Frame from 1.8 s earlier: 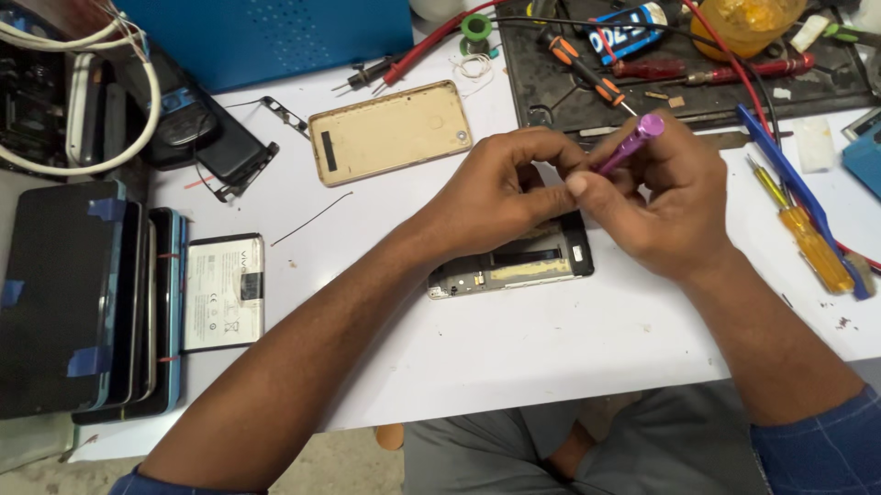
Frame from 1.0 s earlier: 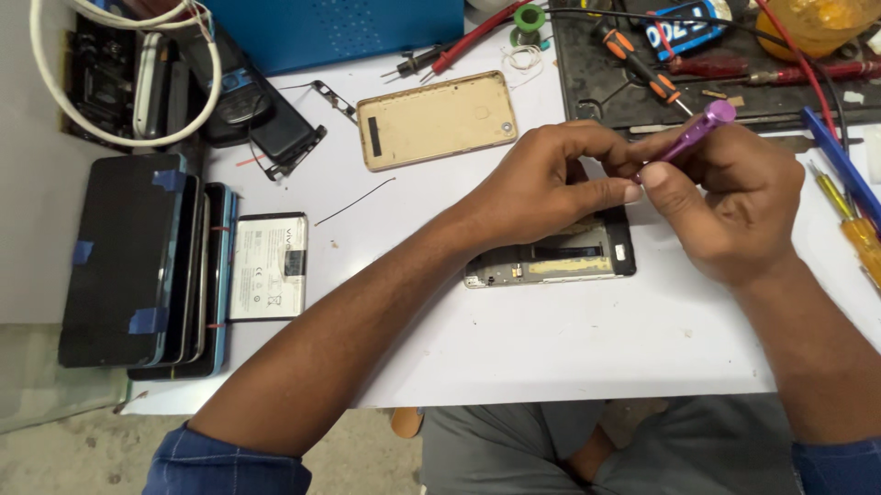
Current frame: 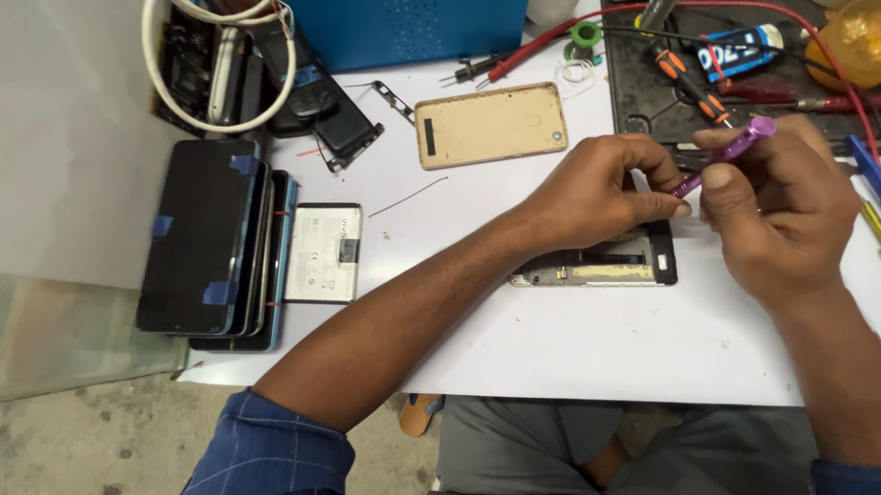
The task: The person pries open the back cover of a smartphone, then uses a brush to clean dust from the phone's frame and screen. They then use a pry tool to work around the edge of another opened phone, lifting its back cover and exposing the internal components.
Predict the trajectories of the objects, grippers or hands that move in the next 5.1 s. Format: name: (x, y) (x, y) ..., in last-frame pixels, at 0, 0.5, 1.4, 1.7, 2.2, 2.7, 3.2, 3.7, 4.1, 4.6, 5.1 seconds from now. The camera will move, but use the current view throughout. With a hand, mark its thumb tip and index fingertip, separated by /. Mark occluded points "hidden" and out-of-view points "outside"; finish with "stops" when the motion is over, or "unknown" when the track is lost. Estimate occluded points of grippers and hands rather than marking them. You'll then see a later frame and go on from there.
purple precision screwdriver: (723, 157) (734, 168) (726, 155) (679, 191) (748, 209) stops
gold phone back cover: (491, 124) (491, 124) (516, 120) (510, 125) (533, 120) (617, 234) (617, 225) (609, 251) (601, 248) (610, 227) (623, 224)
white-front smartphone body: (595, 260) (600, 263) (579, 249) (579, 249) (569, 249) (581, 280) (581, 280) (568, 270) (574, 253) (604, 233) (617, 230)
left hand: (680, 212)/(670, 198) (678, 221)/(667, 206) (495, 159)/(499, 136) (487, 167)/(485, 161) (499, 137)/(498, 129) (585, 186)/(579, 186) (533, 145)/(535, 116) (513, 302)/(528, 181) (522, 286)/(528, 159) (542, 224)/(534, 163) (584, 233)/(564, 168)
right hand: (707, 173)/(710, 149) (697, 190)/(714, 182) (720, 184)/(718, 162) (685, 214)/(675, 189) (586, 301)/(586, 251) (646, 291)/(690, 172) (662, 290)/(687, 183) (657, 309)/(671, 207) (636, 316)/(655, 213) (618, 309)/(659, 211) (607, 313)/(661, 213)

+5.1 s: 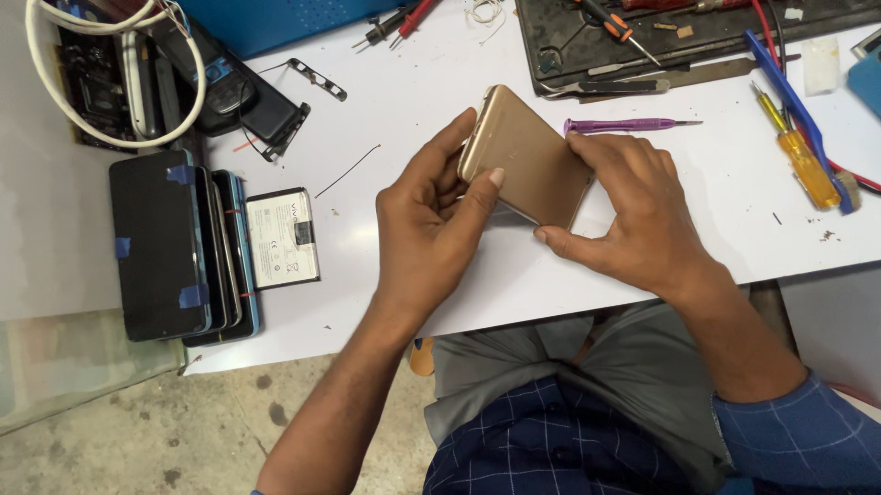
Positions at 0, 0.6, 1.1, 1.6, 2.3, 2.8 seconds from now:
gold phone back cover: (529, 158) (523, 151) (475, 151) (545, 132) (522, 205) (509, 196)
white-front smartphone body: (523, 165) (520, 158) (471, 158) (477, 182) (488, 170) (509, 201)
left hand: (494, 174)/(470, 114) (443, 151)/(442, 122) (413, 137)/(461, 102) (385, 132)/(499, 120) (446, 133)/(565, 168) (494, 162)/(548, 158)
right hand: (543, 239)/(574, 138) (571, 217)/(594, 125) (500, 240)/(556, 151) (607, 190)/(624, 93) (560, 140)/(530, 109) (551, 136)/(568, 80)

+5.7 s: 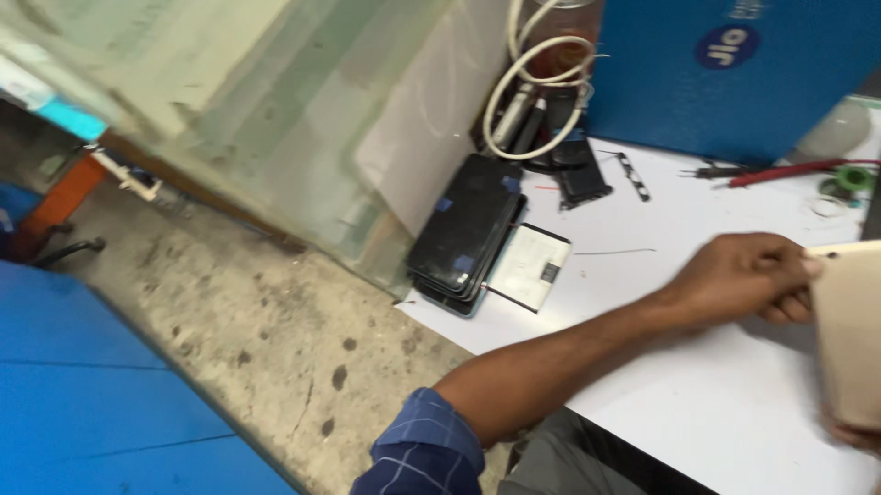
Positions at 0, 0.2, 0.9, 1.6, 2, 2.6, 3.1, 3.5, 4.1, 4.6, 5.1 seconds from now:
gold phone back cover: (854, 337) outside (848, 343) hidden hidden (877, 390) (877, 391) (855, 387) hidden hidden (806, 343)
white-front smartphone body: (851, 340) outside (839, 346) (853, 366) outside (837, 379) (858, 385) (846, 386) (870, 349) (872, 346) (801, 344)
left hand: (813, 268)/(812, 280) (817, 267)/(818, 275) (803, 254)/(818, 273) (844, 325)/(828, 341) (845, 358)/(831, 351) (824, 312)/(845, 302) (831, 320)/(840, 281) (837, 323)/(830, 274) (810, 310)/(819, 318) (818, 319)/(819, 330) (832, 336)/(813, 331)

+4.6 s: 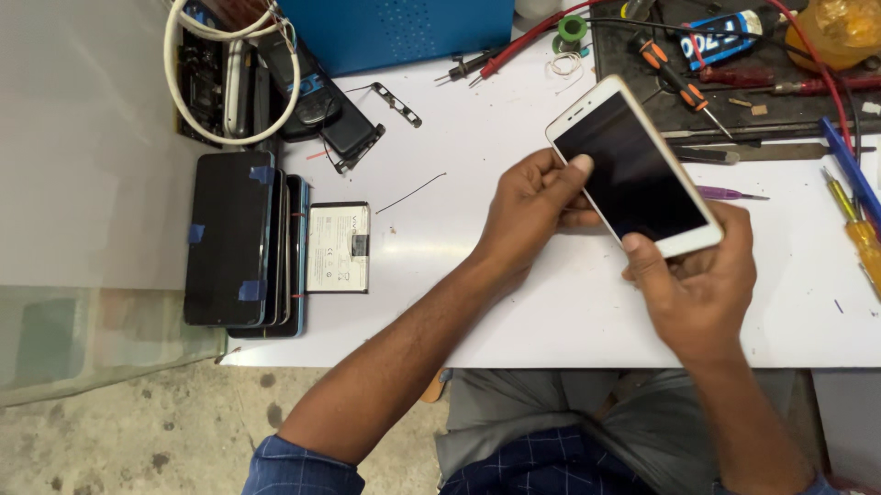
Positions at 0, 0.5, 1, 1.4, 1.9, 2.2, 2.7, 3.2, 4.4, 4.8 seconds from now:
gold phone back cover: hidden (589, 190) (613, 202) (624, 194) (628, 218) hidden hidden hidden (589, 158) hidden
white-front smartphone body: (633, 168) (586, 193) (607, 204) (609, 210) (612, 238) (613, 221) (636, 199) (639, 152) (577, 177) (596, 189)
left hand: (590, 164)/(598, 171) (598, 177)/(595, 174) (609, 187)/(571, 140) (585, 177)/(571, 169) (599, 200)/(592, 188) (578, 169)/(575, 166) (580, 131)/(589, 145) (577, 132)/(578, 104) (533, 131)/(540, 124) (552, 166)/(552, 152)
right hand: (632, 234)/(676, 210) (606, 241)/(624, 218) (625, 242)/(645, 223) (654, 235)/(673, 214) (644, 233)/(651, 228) (683, 220)/(682, 196) (731, 196)/(697, 193) (665, 201)/(719, 161) (606, 234)/(610, 221) (626, 240)/(627, 221)

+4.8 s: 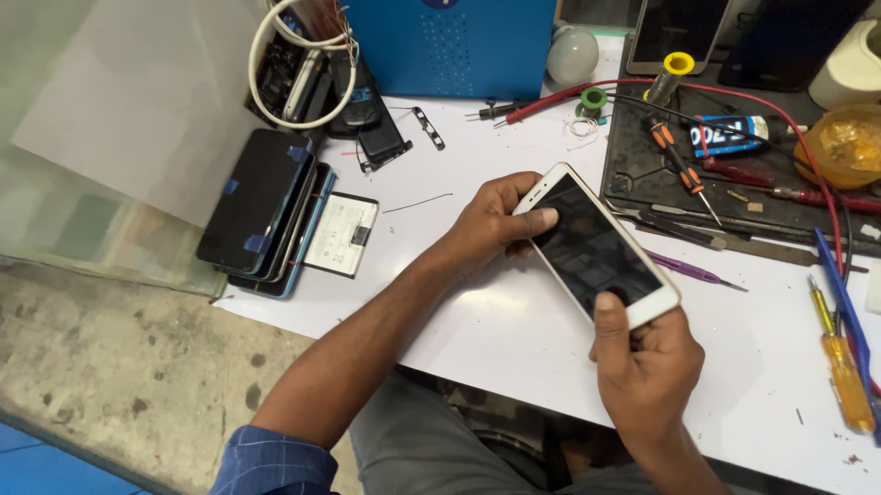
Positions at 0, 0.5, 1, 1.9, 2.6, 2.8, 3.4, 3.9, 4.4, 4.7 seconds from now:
white-front smartphone body: (593, 247) (574, 260) (633, 250) (658, 170) (639, 163) (638, 164) (643, 181) (648, 174) (650, 191) (645, 189)
left hand: (557, 217)/(564, 206) (571, 199)/(566, 206) (614, 249)/(616, 248) (612, 227)/(614, 214) (610, 218)/(612, 186) (611, 213)/(612, 175) (630, 211)/(628, 158) (626, 214)/(627, 167) (637, 222)/(636, 182) (629, 231)/(628, 182)
right hand: (607, 300)/(616, 285) (610, 297)/(615, 288) (639, 271)/(625, 279) (647, 215)/(649, 195) (661, 202)/(638, 212) (655, 197)/(623, 210) (679, 211)/(645, 216) (673, 206)/(640, 212) (669, 218)/(643, 229) (661, 212)/(639, 229)

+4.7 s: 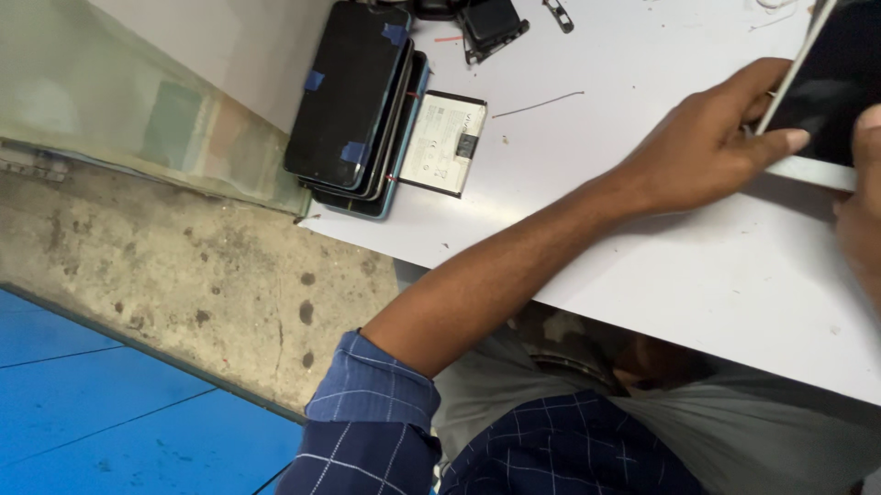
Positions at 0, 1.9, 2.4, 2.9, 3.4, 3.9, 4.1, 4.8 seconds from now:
left hand: (800, 141)/(803, 74) (682, 267)/(668, 250) (675, 228)/(647, 212) (669, 282)/(634, 253) (512, 274)/(499, 229) (386, 183)/(330, 100) (373, 180)/(330, 109) (364, 156)/(312, 108)

